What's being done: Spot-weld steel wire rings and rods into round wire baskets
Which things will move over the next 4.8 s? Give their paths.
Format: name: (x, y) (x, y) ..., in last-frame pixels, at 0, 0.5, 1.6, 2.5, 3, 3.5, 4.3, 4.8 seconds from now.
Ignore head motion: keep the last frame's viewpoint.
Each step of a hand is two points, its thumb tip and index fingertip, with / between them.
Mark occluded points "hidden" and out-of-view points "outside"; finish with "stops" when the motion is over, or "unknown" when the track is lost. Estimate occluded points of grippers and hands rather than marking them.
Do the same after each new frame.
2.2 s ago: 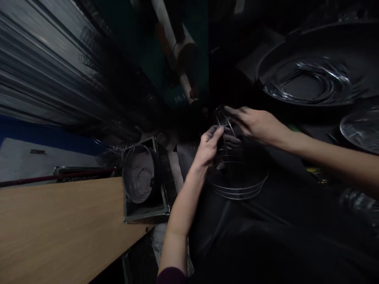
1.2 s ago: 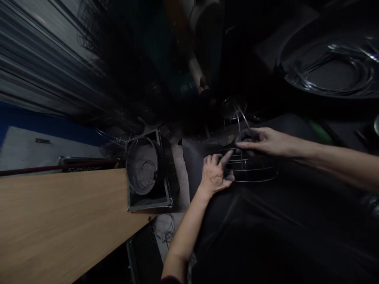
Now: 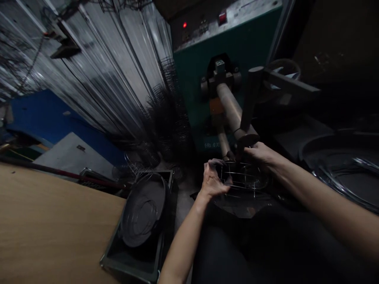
round wire basket with hoop handles: (238, 175) (242, 176) (234, 178) (280, 220) outside outside (286, 272) (283, 273)
left hand: (230, 178)/(221, 167) (228, 176)/(218, 161) (218, 174)/(206, 162) (273, 210)/(277, 218) (252, 222)/(255, 229) (232, 207)/(238, 195) (225, 166)/(228, 162) (228, 166)/(227, 164)
right hand: (232, 149)/(237, 148) (241, 140)/(246, 144) (231, 144)/(235, 144) unknown

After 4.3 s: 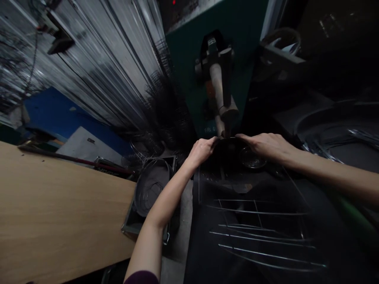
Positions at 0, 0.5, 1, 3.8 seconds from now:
round wire basket with hoop handles: (261, 217) (259, 218) (259, 215) (213, 155)
right hand: (250, 144)/(237, 136) (249, 142)/(238, 137) (245, 139)/(242, 136) (233, 144)/(237, 149)

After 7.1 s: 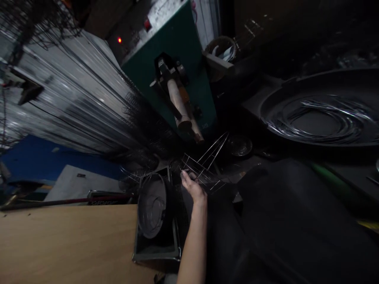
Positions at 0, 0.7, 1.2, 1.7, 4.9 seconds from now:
round wire basket with hoop handles: (204, 166) (193, 166) (189, 166) (188, 167) hidden
left hand: (182, 169)/(188, 171) (172, 173)/(179, 174) (171, 171)/(177, 171) (168, 168)/(174, 168) (114, 206)/(125, 207)

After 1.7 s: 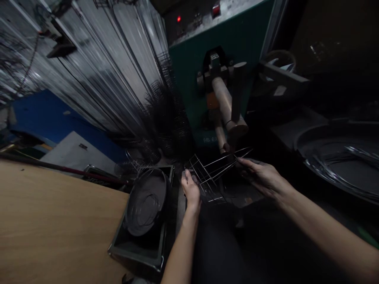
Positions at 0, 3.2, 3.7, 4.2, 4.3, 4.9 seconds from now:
round wire basket frame: (145, 205) (152, 201) (275, 226) (263, 223) stops
left hand: (187, 168)/(191, 171) (119, 191)/(128, 196) (275, 208)/(273, 207) (233, 194)/(232, 193) (245, 195)/(245, 194) outside

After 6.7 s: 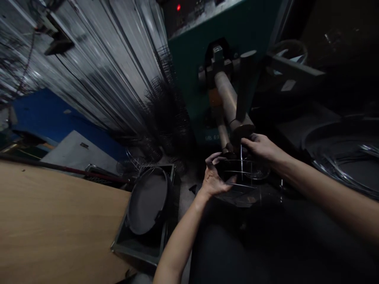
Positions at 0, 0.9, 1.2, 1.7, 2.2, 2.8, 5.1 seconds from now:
round wire basket frame: (242, 171) (237, 165) (235, 166) (238, 169) (236, 167) (243, 170) (257, 180)
steel wire ring: (242, 160) hidden hidden hidden hidden (245, 157) (258, 146)
left hand: (238, 178)/(224, 161) (234, 168)/(216, 148) (235, 168)/(214, 146) (237, 172)/(216, 149) (235, 169)/(214, 148) (230, 168)/(215, 146) outside
right hand: (235, 140)/(239, 141) (228, 139)/(237, 138) (228, 136)/(238, 138) (230, 135)/(237, 137) (227, 134)/(238, 137) (238, 132)/(239, 136) unknown

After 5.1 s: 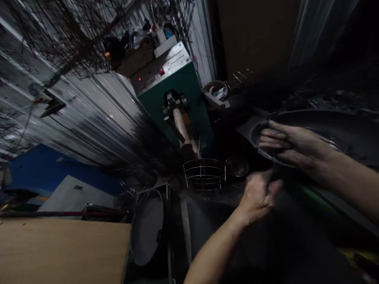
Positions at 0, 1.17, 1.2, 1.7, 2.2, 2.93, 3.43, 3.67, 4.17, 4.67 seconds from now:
round wire basket frame: (204, 174) (208, 173) (207, 173) (201, 174) (215, 191) (250, 234) (240, 232) (236, 226) (237, 222) (231, 222)
steel wire ring: (200, 154) (202, 169) (202, 170) hidden hidden (221, 180) (222, 179) (220, 178) (223, 186) (217, 186)
steel wire ring: (266, 146) (204, 151) (203, 152) (200, 164) (208, 169) (224, 178) (224, 177) (222, 176) (225, 184) (222, 184)
left hand: (278, 183)/(276, 176) (196, 175)/(181, 164) (195, 175)/(181, 164) (192, 175)/(179, 165) unknown

